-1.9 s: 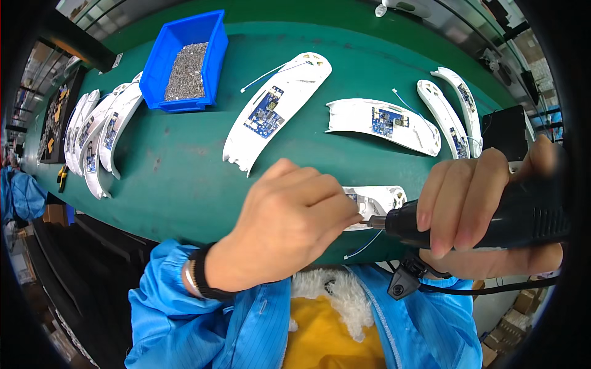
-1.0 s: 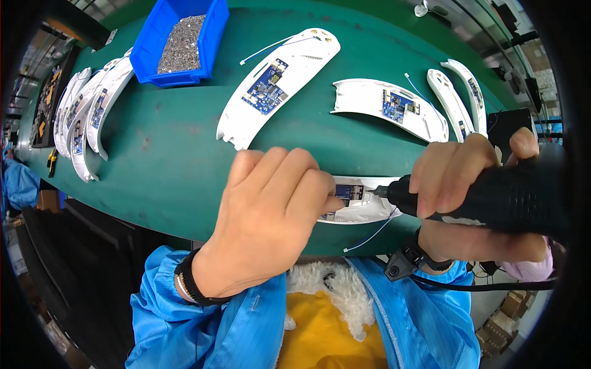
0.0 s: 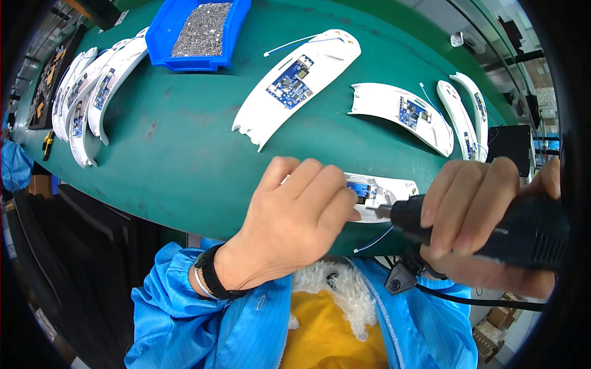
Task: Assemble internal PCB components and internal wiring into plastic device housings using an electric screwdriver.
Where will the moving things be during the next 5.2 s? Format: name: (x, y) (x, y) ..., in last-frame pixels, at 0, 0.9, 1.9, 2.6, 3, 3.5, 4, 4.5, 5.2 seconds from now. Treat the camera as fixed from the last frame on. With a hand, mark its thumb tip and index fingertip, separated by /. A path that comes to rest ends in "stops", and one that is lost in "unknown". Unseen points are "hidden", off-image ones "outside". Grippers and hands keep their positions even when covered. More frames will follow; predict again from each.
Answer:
black electric screwdriver: (489, 227) (446, 221) (543, 226) (540, 217) (540, 204) (530, 156) (542, 209) (522, 219) (507, 232)
white curved housing with circuit board: (356, 196) (346, 195) outside outside outside outside outside hidden hidden
white curved housing with circuit board: hidden hidden hidden hidden hidden outside hidden (345, 181) (363, 193)
left hand: (342, 213)/(342, 199) (322, 225)/(335, 166) outside (202, 36)/(198, 32) outside outside outside (359, 225)/(363, 222) (369, 221)/(378, 210)

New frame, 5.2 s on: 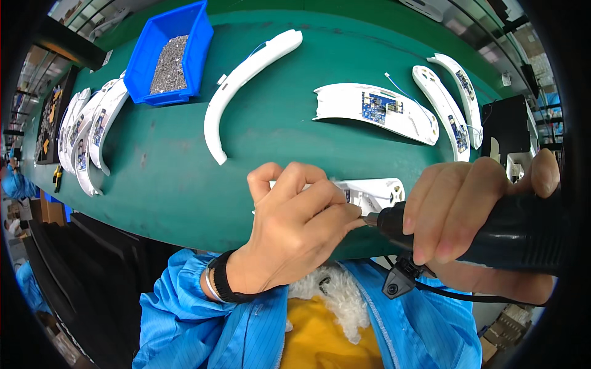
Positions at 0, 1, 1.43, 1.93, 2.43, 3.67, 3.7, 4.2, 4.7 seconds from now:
black electric screwdriver: (480, 231) (442, 175) (467, 206) (473, 241) (458, 179) (452, 214) (449, 215) (407, 222) (397, 150)
white curved housing with circuit board: (349, 196) (333, 203) (354, 197) (336, 196) (328, 202) (333, 193) (333, 192) (331, 169) (333, 175)
left hand: (344, 225)/(349, 213) (318, 216)/(317, 206) (339, 225)/(345, 213) (337, 221)/(342, 210) (302, 219)/(301, 208) (301, 212)/(298, 202) (302, 211)/(300, 201) (309, 211)/(309, 190) (303, 195)/(307, 148)
right hand: (533, 299)/(537, 126) (534, 253)/(463, 58) (551, 246)/(531, 120) (546, 258)/(524, 110) (538, 243)/(488, 89) (500, 339)/(519, 95) (501, 340)/(518, 93) unknown

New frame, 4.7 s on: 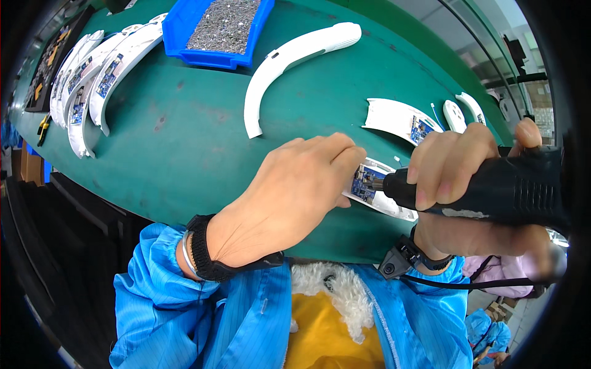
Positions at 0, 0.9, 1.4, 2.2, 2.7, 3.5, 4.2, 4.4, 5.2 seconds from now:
black electric screwdriver: (480, 189) (522, 223) (539, 225) (532, 226) (524, 217) (505, 229) (492, 203) (496, 214) (490, 205)
white curved housing with circuit board: (368, 183) (377, 192) (455, 23) stops
white curved housing with circuit board: hidden outside outside (378, 209) (394, 209) (396, 201) (376, 200) (388, 200) (365, 202)
left hand: (342, 198)/(360, 155) (343, 194)/(364, 165) outside (324, 215)/(355, 165) (216, 33)/(214, 29) (377, 218)/(385, 206) (354, 216)/(366, 202) (370, 212)/(383, 198) (342, 221)/(352, 209)
right hand: (534, 270)/(521, 92) (527, 302)/(541, 166) (542, 254)/(543, 198) (547, 253)/(555, 183) (546, 254)/(552, 172) (537, 281)/(553, 169) (534, 257)/(519, 132) (535, 261)/(528, 141) (524, 277)/(521, 146)

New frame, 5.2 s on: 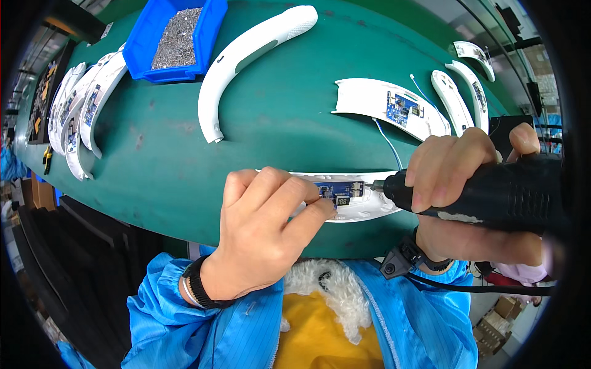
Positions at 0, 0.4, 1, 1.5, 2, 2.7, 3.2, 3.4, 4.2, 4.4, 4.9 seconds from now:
black electric screwdriver: (482, 194) (472, 188) (488, 239) (471, 263) (453, 249) (403, 251) (397, 302) (470, 255) (528, 119) (527, 115) (521, 102)
white curved housing with circuit board: (340, 196) (336, 195) (347, 185) (349, 187) (328, 193) (328, 193) (323, 194) (338, 189) (391, 173) (474, 106) (474, 9)
left hand: (317, 217)/(323, 205) (319, 214)/(322, 203) (344, 226)/(342, 214) (348, 246)/(348, 218) (176, 60)/(170, 20) (268, 186)/(274, 173) (287, 197)/(294, 189) (313, 212)/(314, 202) (334, 235)/(354, 159) (285, 209)/(319, 114) (366, 128)/(393, 68)
right hand: (528, 290)/(517, 109) (520, 283)/(491, 110) unknown

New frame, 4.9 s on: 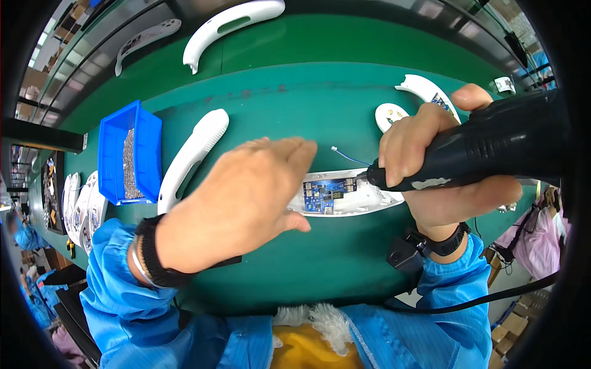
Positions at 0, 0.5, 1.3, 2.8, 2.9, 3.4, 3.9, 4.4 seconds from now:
black electric screwdriver: (476, 150) (464, 147) (482, 165) (539, 226) (542, 226) (525, 247) (501, 259) (476, 286)
white curved housing with circuit board: (334, 194) (334, 192) (330, 275) stops
white curved housing with circuit board: (145, 39) (145, 39) (145, 39) (145, 39) outside (310, 253) (300, 235) (300, 235)
left hand: (292, 221)/(309, 147) (298, 222)/(307, 171) (336, 213)/(347, 152) (220, 17)/outside (221, 27)/(218, 9) (265, 248)/(277, 212) (143, 174)/(137, 169) (139, 184)/(139, 180)
right hand: (525, 208)/(447, 68) (523, 215)/(454, 65) (539, 236)/(478, 68) (540, 265)/(524, 184) (539, 264)/(520, 183) unknown

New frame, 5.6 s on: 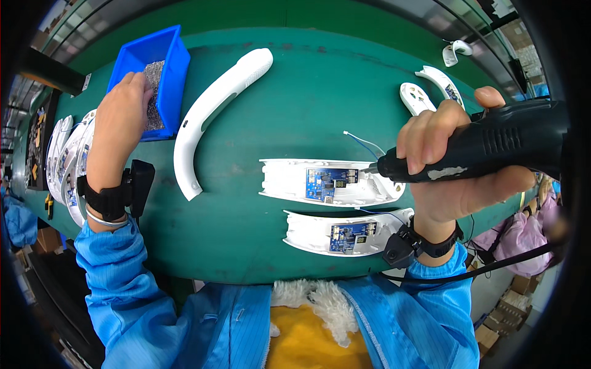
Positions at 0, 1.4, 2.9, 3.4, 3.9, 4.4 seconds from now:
black electric screwdriver: (476, 148) (474, 171) (395, 180) (390, 209) (439, 272) (430, 284)
white curved housing with circuit board: (349, 234) (349, 234) (349, 234) (349, 234) (350, 233) (350, 221)
left hand: (144, 90)/(139, 94) (310, 189)/(312, 183) (296, 179)/(298, 168) (293, 180)/(296, 170) (317, 230)/(325, 221) (324, 263)/(330, 209)

